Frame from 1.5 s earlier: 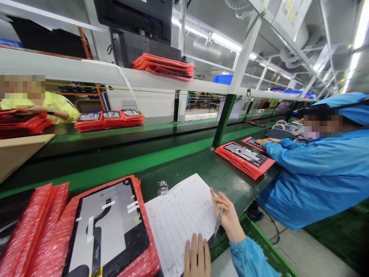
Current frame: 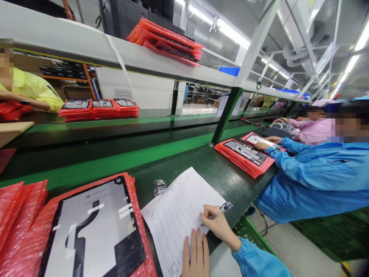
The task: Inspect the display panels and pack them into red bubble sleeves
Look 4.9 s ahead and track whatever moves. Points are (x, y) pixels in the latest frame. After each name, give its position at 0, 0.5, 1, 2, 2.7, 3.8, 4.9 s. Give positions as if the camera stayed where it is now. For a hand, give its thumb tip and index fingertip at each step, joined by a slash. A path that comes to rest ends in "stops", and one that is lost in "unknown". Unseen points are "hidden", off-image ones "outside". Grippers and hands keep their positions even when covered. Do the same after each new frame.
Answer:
clear black pen: (218, 210) (217, 210) (217, 211) (218, 211) (217, 211) (216, 211) (225, 206)
right hand: (196, 212)/(203, 221) (196, 212)/(202, 220) (195, 213)/(202, 220) (196, 213)/(202, 220) (197, 212)/(201, 220) (197, 210)/(201, 216) (206, 199)/(207, 208)

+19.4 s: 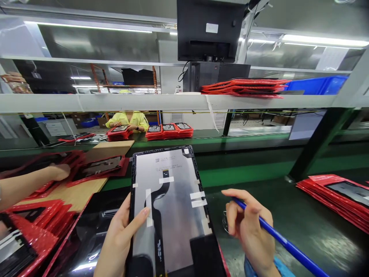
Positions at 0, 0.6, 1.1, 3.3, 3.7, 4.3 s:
blue pen: (278, 237) (250, 236) (255, 228) (262, 231) (232, 243) (230, 256)
display panel with taped ribbon cable: (172, 214) (173, 211) (179, 212) (190, 210) (156, 202) (155, 203)
clear protective film: hidden hidden hidden (163, 185) (134, 190) (135, 189)
left hand: (151, 201)/(143, 183) (156, 205)/(143, 184) (161, 207)/(152, 184) (135, 199)/(134, 197) (95, 214)/(99, 211) (95, 208)/(101, 207)
right hand: (247, 199)/(221, 195) (205, 207)/(216, 219) (206, 202)/(214, 215) (243, 202)/(209, 199) (208, 234)/(199, 187) (210, 218)/(195, 197)

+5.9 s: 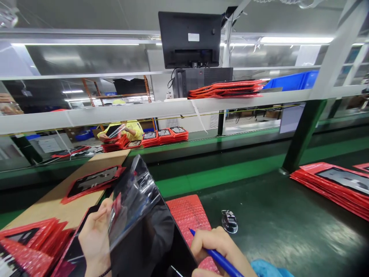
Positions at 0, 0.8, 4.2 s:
blue pen: (219, 259) (218, 256) (231, 208)
display panel with taped ribbon cable: (149, 232) (151, 227) (189, 223)
clear protective film: (130, 202) (147, 215) (207, 221)
left hand: (118, 210)/(108, 213) (109, 219)/(114, 225) unknown
right hand: outside (192, 266)/(174, 247) (211, 195)/(216, 187)

